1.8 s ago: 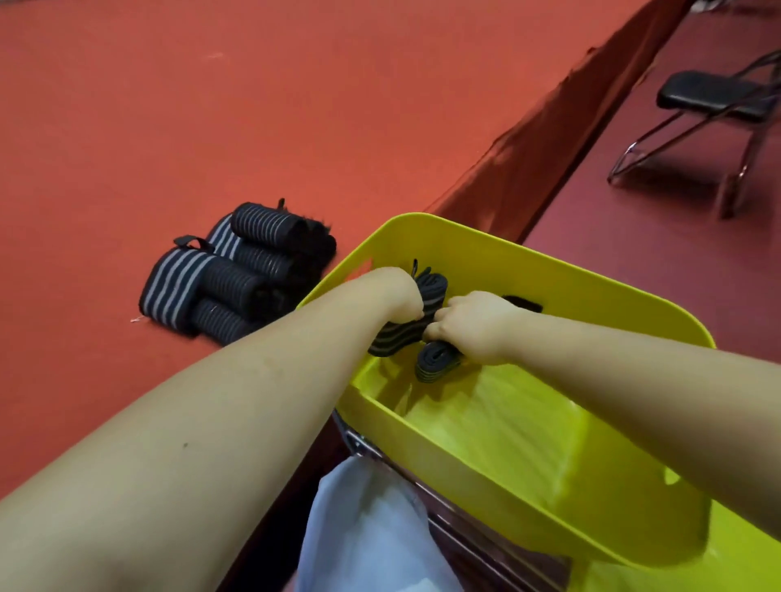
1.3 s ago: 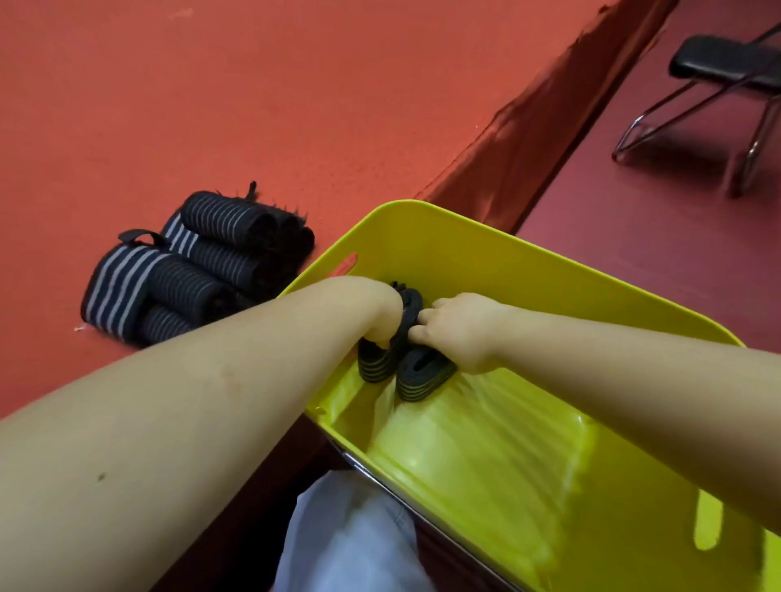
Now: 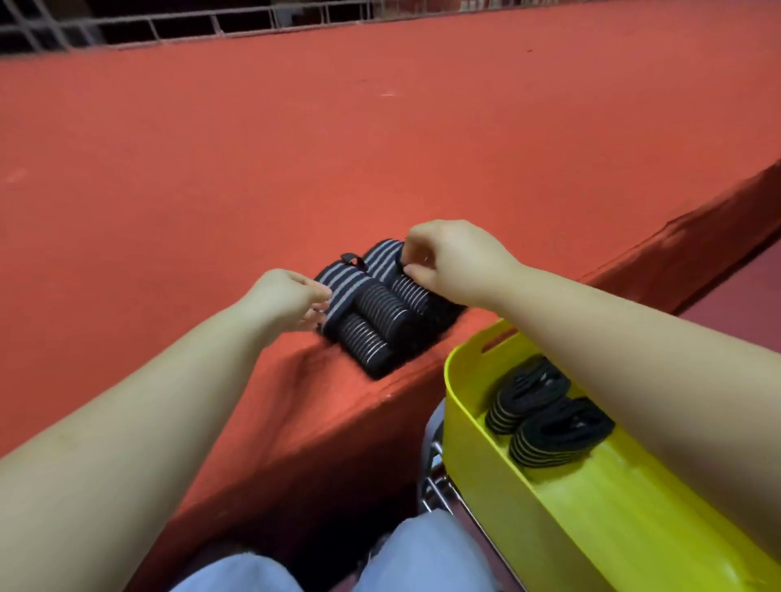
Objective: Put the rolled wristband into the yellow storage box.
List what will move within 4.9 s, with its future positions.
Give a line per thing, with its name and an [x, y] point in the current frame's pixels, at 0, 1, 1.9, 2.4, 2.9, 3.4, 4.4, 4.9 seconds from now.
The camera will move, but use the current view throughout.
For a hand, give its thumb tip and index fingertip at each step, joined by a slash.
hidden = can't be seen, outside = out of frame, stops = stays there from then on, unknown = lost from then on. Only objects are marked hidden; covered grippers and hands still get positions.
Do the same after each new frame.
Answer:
folded black wrap with wide gray stripes: [340, 290] [284, 276] [219, 305] [178, 333] [229, 294] [533, 281] [610, 447] [601, 465]
folded black wrap with wide gray stripes: [384, 260] [384, 260] [282, 315] [205, 360] [259, 348] [524, 382] [646, 518] [630, 513]
left hand: [327, 296]/[331, 298] [284, 272]/[264, 263] [216, 303]/[190, 292] [175, 347]/[169, 325] [220, 318]/[232, 266] [525, 314]/[553, 261] [634, 446]/[623, 408] [614, 477]/[558, 460]
right hand: [408, 264]/[404, 261] [353, 234]/[340, 235] [282, 302]/[268, 291] [217, 370]/[200, 338] [268, 339]/[243, 318] [544, 394]/[509, 340] [693, 510]/[631, 480] [672, 499]/[657, 483]

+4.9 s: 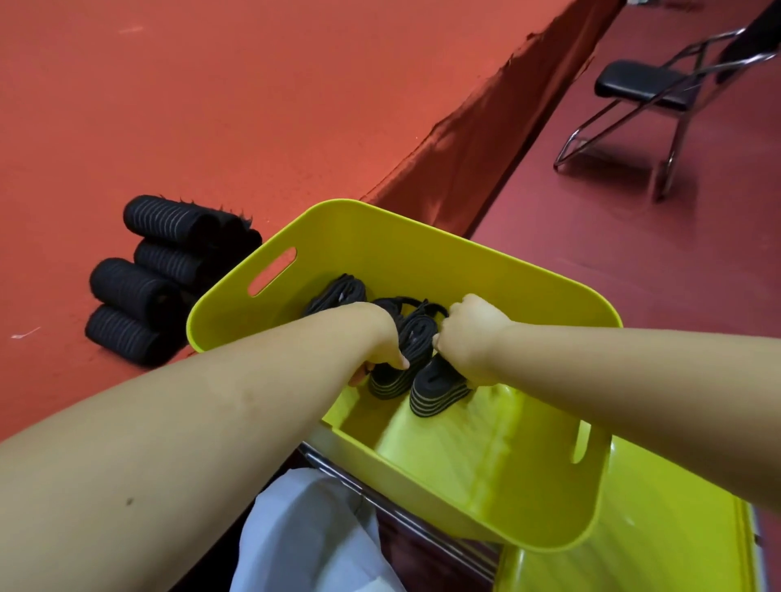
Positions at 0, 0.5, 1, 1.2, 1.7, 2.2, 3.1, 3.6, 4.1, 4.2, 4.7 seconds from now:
folded black wrap with wide gray stripes: [404, 354] [401, 349] [394, 366] stops
rolled black pinstriped wristband: [133, 289] [133, 289] [133, 289] [133, 289] [133, 289] [152, 290] [178, 222] [292, 346] [296, 387] [296, 388] [288, 390]
rolled black pinstriped wristband: [170, 222] [170, 222] [170, 222] [170, 222] [170, 222] [157, 221] [254, 227] [339, 350] [328, 368] [326, 367] [312, 346]
left hand: [409, 359]/[365, 366] [392, 367]/[365, 377] [376, 321]/[356, 334] [334, 262]/[324, 274] [87, 269]/[88, 284] [139, 250]/[125, 284] [214, 216]/[184, 189] [296, 348]/[310, 315] [281, 376]/[308, 371] [285, 374]/[306, 369] [266, 359]/[255, 369]
right hand: [455, 356]/[447, 348] [463, 339]/[441, 321] [458, 381]/[465, 351] [374, 324]/[383, 309] [156, 212]/[176, 202] [127, 229]/[187, 218] [228, 241]/[243, 200] [326, 358]/[326, 327] [324, 373]/[324, 338] [319, 370]/[326, 339] [295, 342]/[317, 324]

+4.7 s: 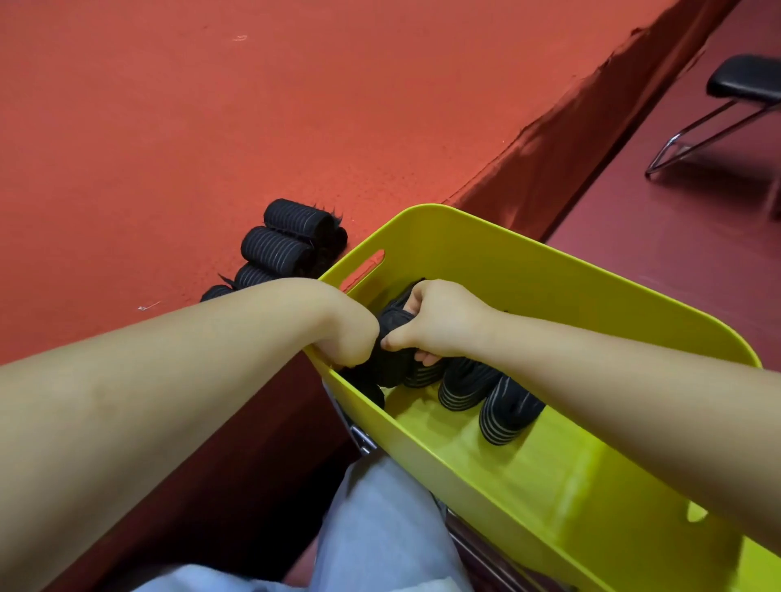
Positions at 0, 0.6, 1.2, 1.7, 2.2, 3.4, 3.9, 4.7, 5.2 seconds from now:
rolled black pinstriped wristband: [393, 347] [384, 355] [380, 355] [374, 352] stops
rolled black pinstriped wristband: [277, 251] [277, 251] [277, 251] [277, 251] [279, 250] [365, 335] [345, 322] [354, 316] [357, 316]
rolled black pinstriped wristband: [300, 220] [300, 220] [300, 220] [300, 220] [292, 219] [428, 363] [395, 381] [398, 394] [436, 427]
left hand: [349, 354]/[337, 362] [357, 367]/[362, 368] [384, 318]/[373, 327] [227, 262]/[239, 257] [273, 224]/[261, 258] [384, 346]/[385, 308] [357, 331]/[363, 282] [370, 324]/[365, 280] [372, 319]/[367, 280]
right hand: [381, 341]/[401, 325] [371, 365]/[379, 329] [379, 332]/[373, 305] [313, 213]/[312, 215] [279, 218]/[316, 222] [436, 374]/[422, 335] [395, 393]/[383, 345] [389, 406]/[404, 374] [423, 403]/[458, 410]

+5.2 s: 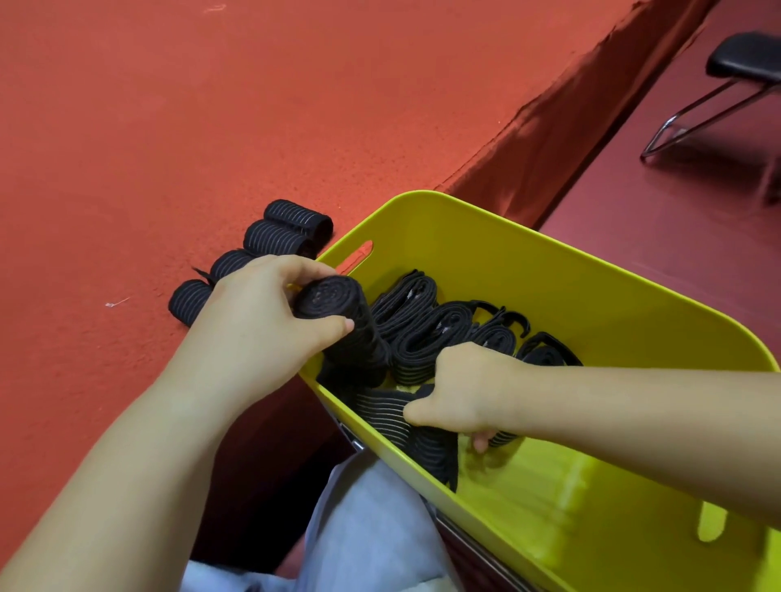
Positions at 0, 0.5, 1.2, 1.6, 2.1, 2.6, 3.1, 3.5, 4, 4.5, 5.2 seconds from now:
rolled black pinstriped wristband: [338, 320] [340, 323] [344, 322] [361, 329] [395, 344] [426, 379] [412, 381] stops
rolled black pinstriped wristband: [427, 437] [425, 418] [381, 419] [389, 417] stops
rolled black pinstriped wristband: [190, 302] [190, 302] [190, 302] [190, 302] [190, 302] [190, 302] [190, 302] [190, 302] [190, 302] [216, 308] outside
rolled black pinstriped wristband: [232, 265] [232, 265] [232, 265] [232, 265] [232, 265] [232, 265] [232, 265] [232, 265] [232, 265] [229, 275] [120, 302]
left hand: [356, 321]/[350, 278] [356, 319]/[349, 278] [359, 323]/[351, 273] [383, 339]/[386, 276] [348, 282]/[354, 242] [362, 352]/[400, 374] [353, 363]/[389, 395] [359, 370]/[389, 391] [167, 205]/[183, 206] [210, 285]/[210, 308] [39, 310]/[38, 283]
right hand: [413, 409]/[451, 416] [404, 417]/[442, 404] [382, 445]/[378, 396] [383, 349]/[371, 284] [395, 348]/[395, 315] [419, 373]/[436, 348] [412, 391]/[412, 358] [399, 400]/[395, 348] [266, 209]/[270, 202] [226, 276]/[249, 265] [123, 325]/[89, 183]

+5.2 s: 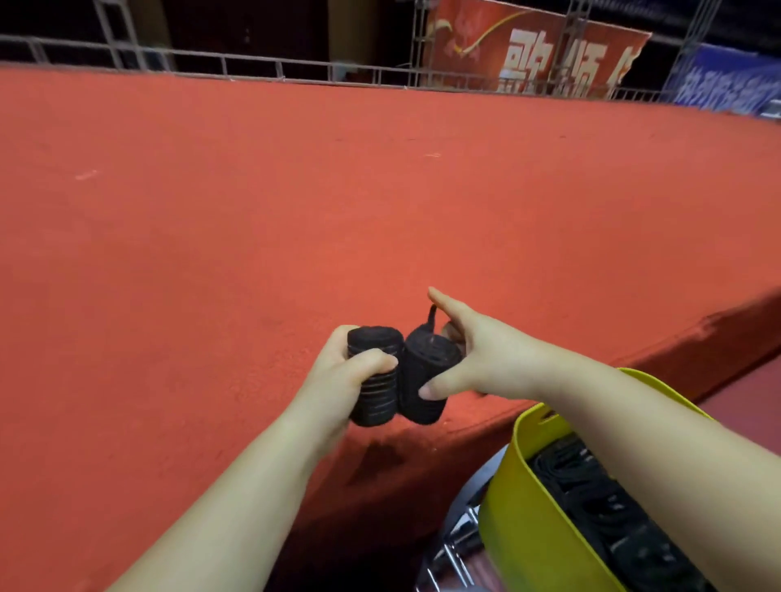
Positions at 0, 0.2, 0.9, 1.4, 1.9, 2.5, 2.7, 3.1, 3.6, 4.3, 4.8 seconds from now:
rolled black pinstriped wristband: [375, 375] [400, 385] [704, 469] [664, 475] [712, 559] outside outside outside outside hidden hidden
rolled black pinstriped wristband: [428, 376] [468, 379] [773, 481] outside outside outside outside outside outside hidden hidden
left hand: [395, 364]/[385, 342] [423, 385]/[407, 345] [737, 475]/[654, 399] [674, 381]/[665, 426] outside/[712, 515] outside outside outside/[552, 565] [613, 561]/[576, 533] [472, 356]/[458, 372] [480, 345]/[472, 353]
right hand: [418, 391]/[423, 286] [460, 413]/[428, 325] [725, 499]/[711, 419] [754, 532]/[747, 475] outside/[721, 563] outside outside/[624, 586] outside/[603, 565] [651, 570]/[640, 533] [523, 324]/[522, 330] [487, 341]/[493, 342]

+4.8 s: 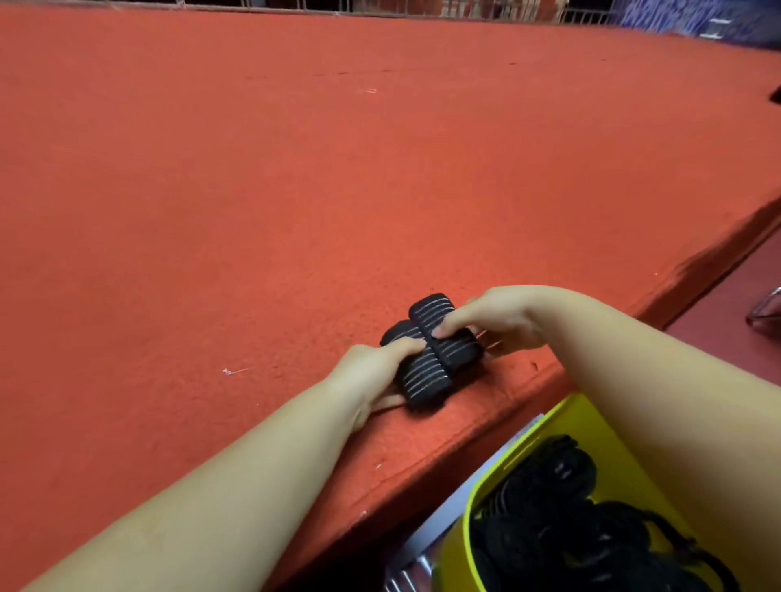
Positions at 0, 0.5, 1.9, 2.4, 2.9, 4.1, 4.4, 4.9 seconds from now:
rolled black pinstriped wristband: [416, 364] [422, 352] outside outside outside hidden hidden hidden
rolled black pinstriped wristband: [445, 331] [500, 335] outside outside outside hidden hidden hidden
left hand: [425, 346]/[416, 355] [444, 372]/[444, 313] outside outside outside outside unknown
right hand: [434, 340]/[442, 339] [485, 380]/[474, 230] outside outside outside unknown

